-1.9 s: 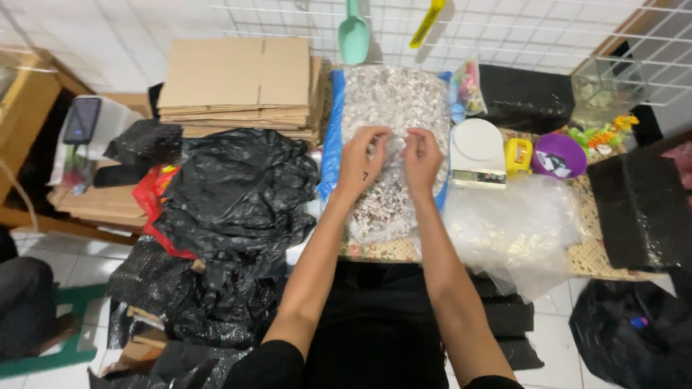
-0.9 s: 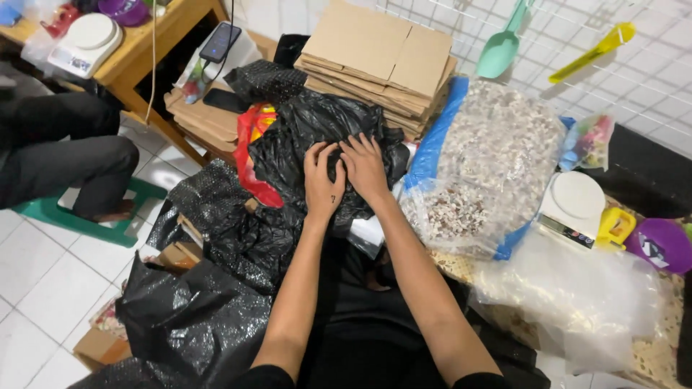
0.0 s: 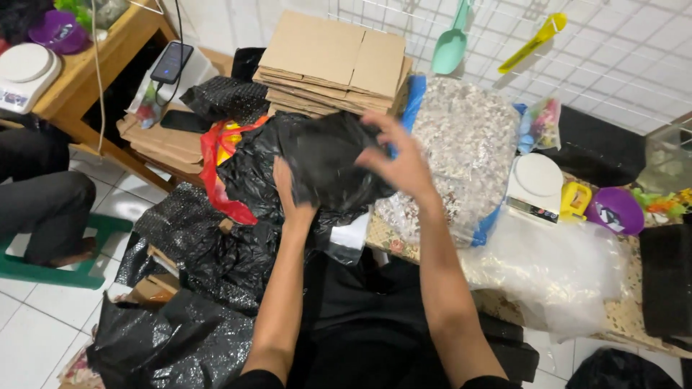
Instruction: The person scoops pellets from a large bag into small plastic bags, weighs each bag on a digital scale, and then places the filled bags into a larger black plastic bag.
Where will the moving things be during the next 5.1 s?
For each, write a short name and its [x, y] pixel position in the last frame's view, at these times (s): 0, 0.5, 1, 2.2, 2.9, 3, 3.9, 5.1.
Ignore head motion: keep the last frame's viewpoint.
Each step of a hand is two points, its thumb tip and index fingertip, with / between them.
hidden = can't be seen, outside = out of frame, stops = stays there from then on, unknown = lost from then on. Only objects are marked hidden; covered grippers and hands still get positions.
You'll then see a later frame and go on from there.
small black plastic bag: [333, 160] [391, 107] [447, 137] [507, 152] [470, 162] [450, 164] [465, 162] [439, 165]
left hand: [318, 164]/[304, 148] [335, 168]/[333, 151] [418, 176]/[415, 129] [471, 175]/[486, 140] [448, 165]/[458, 164] [407, 168]/[412, 162] [418, 142]/[423, 127] [411, 134]/[413, 131]
right hand: [354, 160]/[365, 117] [394, 130]/[391, 118] [456, 130]/[468, 129] [506, 154]/[518, 159] [477, 175]/[490, 167] [489, 176]/[495, 173] [508, 173]/[527, 157] [452, 177]/[465, 154]

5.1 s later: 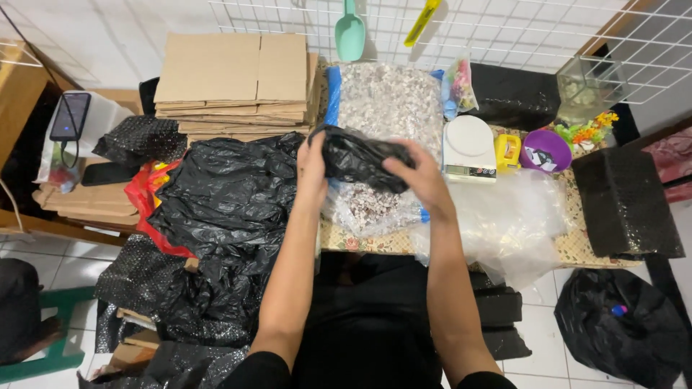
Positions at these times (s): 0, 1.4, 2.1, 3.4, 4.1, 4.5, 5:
small black plastic bag: [362, 158] [319, 154] [331, 130] [384, 177] [389, 165] [366, 159] [384, 157]
small clear bag of pellets: hidden [388, 159] [379, 161] [389, 156] [363, 167] [370, 167] [371, 166]
left hand: [329, 134]/[332, 129] [283, 152]/[272, 130] [293, 147]/[270, 136] [363, 169]/[369, 151] [351, 152]/[350, 142] [351, 151]/[345, 131] [381, 176]/[387, 166]
right hand: [374, 168]/[382, 142] [416, 138]/[421, 119] [371, 166]/[377, 149] [383, 161]/[396, 149] [364, 170]/[365, 166] [383, 153]/[383, 143] [424, 161]/[433, 129]

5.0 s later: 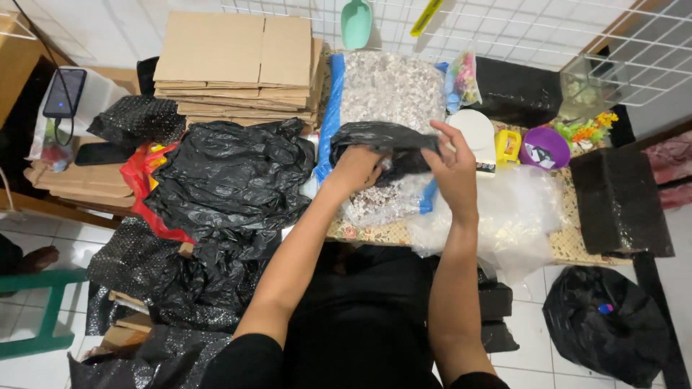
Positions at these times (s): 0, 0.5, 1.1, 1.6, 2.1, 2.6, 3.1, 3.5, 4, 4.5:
small black plastic bag: [385, 147] [383, 145] [378, 135] [381, 131] [371, 133] [370, 132] [377, 128] [367, 121] [347, 120] [331, 100]
left hand: [380, 167]/[387, 157] [351, 147]/[332, 111] [312, 105]/[311, 86] [359, 145]/[345, 133] [365, 167]/[354, 139] [362, 160]/[361, 144] [378, 158]/[363, 137] [361, 141]/[354, 140] [338, 159]/[328, 137] [326, 129]/[325, 131]
right hand: [426, 151]/[436, 120] [385, 182]/[408, 141] [412, 139]/[412, 130] [449, 126]/[461, 98] [399, 158]/[396, 152] [405, 146]/[407, 133] [414, 129]/[411, 118] [421, 138]/[415, 129] [380, 114]/[390, 93] [386, 113]/[392, 95]

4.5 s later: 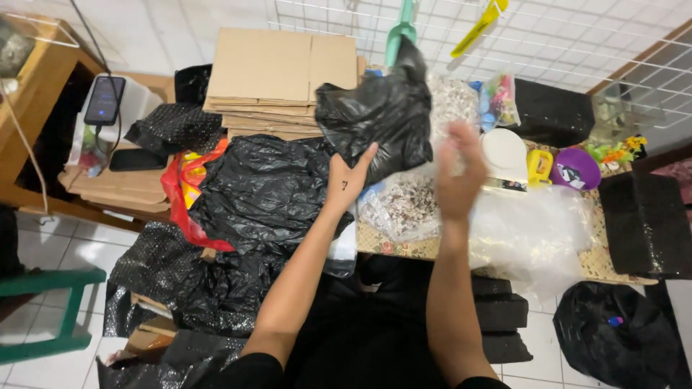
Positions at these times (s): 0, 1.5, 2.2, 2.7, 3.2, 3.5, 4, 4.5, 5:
small black plastic bag: [378, 121] [436, 147] [464, 124] [437, 121] [438, 126] [434, 157] [446, 169] [436, 171] [433, 165]
left hand: [374, 150]/[369, 150] [480, 104]/[440, 100] [406, 105]/[407, 111] [421, 143]/[420, 145] [422, 143]/[419, 150] [419, 135]/[412, 129] [438, 170]/[461, 154] [441, 176]/[424, 160] [444, 150]/[420, 129]
right hand: [442, 139]/[449, 123] [424, 175]/[424, 166] [447, 157]/[452, 161] [439, 157]/[435, 152] [435, 159]/[432, 157] [433, 170]/[428, 167] [453, 169]/[489, 127] [442, 170]/[444, 165] [444, 149]/[445, 141]

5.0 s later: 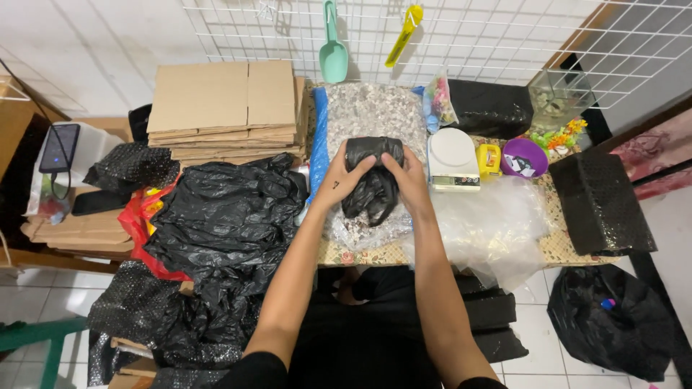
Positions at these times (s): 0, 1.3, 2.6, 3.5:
small black plastic bag: [373, 171] [361, 166] [373, 156] [364, 169]
left hand: [379, 155]/[360, 137] [358, 164]/[349, 138] [366, 167]/[362, 167] [358, 174]/[351, 154]
right hand: [379, 154]/[382, 146] [372, 169]/[379, 152] [379, 167]/[390, 158] [382, 173]/[369, 175]

